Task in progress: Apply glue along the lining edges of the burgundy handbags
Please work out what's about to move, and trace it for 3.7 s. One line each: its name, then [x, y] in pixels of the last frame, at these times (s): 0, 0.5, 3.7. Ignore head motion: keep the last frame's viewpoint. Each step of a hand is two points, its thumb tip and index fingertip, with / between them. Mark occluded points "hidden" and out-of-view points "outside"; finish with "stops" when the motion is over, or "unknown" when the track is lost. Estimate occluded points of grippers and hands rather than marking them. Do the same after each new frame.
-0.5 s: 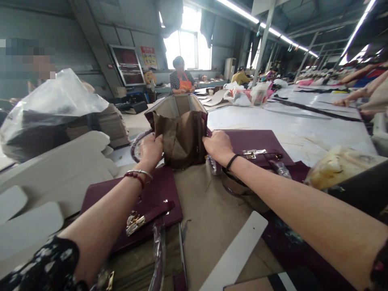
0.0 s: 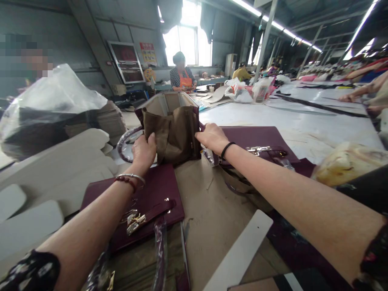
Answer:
right hand: [198, 136]/[200, 134] [188, 136]/[201, 124] unknown

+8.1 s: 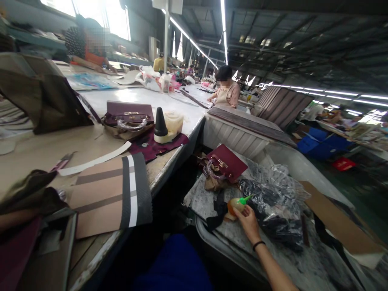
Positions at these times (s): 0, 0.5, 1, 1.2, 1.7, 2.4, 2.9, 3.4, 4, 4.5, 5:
glue squeeze bottle with green nozzle: [236, 207] [213, 208] [169, 211] [137, 213] [126, 204] [121, 200] [120, 196] [121, 199] [123, 206] [127, 205] [130, 196]

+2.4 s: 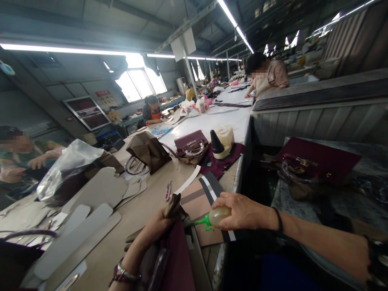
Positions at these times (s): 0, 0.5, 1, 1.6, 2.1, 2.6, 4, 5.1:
burgundy handbag with gold clasp and olive lining: [171, 256] [171, 256] [170, 260] [170, 264] [165, 279] [166, 282] outside outside
glue squeeze bottle with green nozzle: [218, 216] [217, 213] [218, 215] [222, 221] [224, 220] [222, 212] [240, 261] [232, 249]
right hand: [220, 225]/[213, 213] [220, 221]/[212, 210] [221, 224]/[211, 212] [225, 227]/[215, 217] [229, 226]/[217, 219] [227, 221]/[216, 214] [247, 265]/[229, 257] [239, 260]/[223, 248]

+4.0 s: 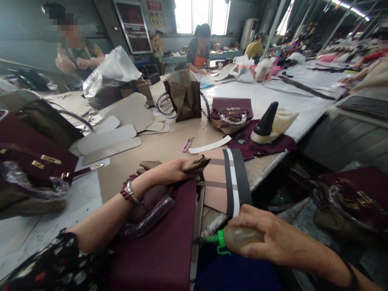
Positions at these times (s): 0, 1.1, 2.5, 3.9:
burgundy handbag with gold clasp and olive lining: [156, 230] [144, 244] [127, 248] [115, 244]
glue squeeze bottle with green nozzle: [239, 239] [238, 228] [226, 221] [223, 220]
left hand: [198, 175]/[196, 175] [188, 177]/[192, 170] [137, 212]/[149, 202] [118, 219]/[138, 215]
right hand: [246, 247]/[229, 229] [241, 240]/[228, 220] [228, 233]/[219, 218] [222, 226]/[217, 211]

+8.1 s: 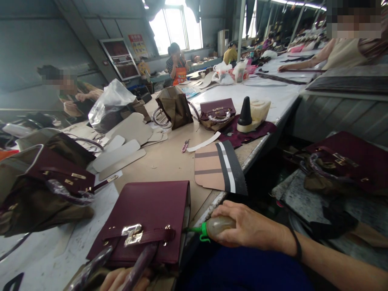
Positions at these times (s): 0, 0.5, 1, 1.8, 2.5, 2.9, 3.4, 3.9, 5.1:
burgundy handbag with gold clasp and olive lining: hidden hidden hidden [147, 229] [148, 230] [148, 233] [148, 232] [148, 232] outside
glue squeeze bottle with green nozzle: [218, 228] [221, 234] [221, 258] [223, 250] [220, 255] [220, 279] outside outside hidden
right hand: [223, 236]/[212, 221] [225, 246]/[213, 231] [224, 263]/[210, 245] [225, 261]/[211, 242] [224, 266]/[210, 252] [227, 290]/[215, 279] outside outside unknown

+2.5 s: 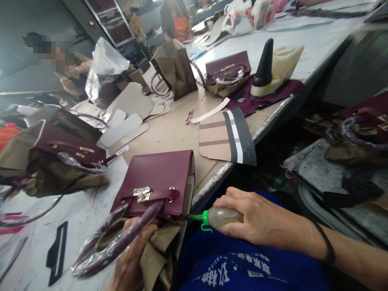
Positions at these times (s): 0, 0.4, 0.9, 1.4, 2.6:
burgundy handbag with gold clasp and olive lining: [155, 196] [153, 198] [155, 197] [154, 197] [59, 251]
glue squeeze bottle with green nozzle: [222, 218] [222, 237] [224, 259] [229, 254] hidden
left hand: [150, 243]/[156, 229] [151, 244]/[157, 228] [154, 245]/[156, 226] [158, 239]/[161, 223] [84, 157]/[81, 158]
right hand: [226, 227]/[213, 215] [227, 246]/[216, 236] [229, 266]/[212, 253] [236, 267]/[222, 258] unknown

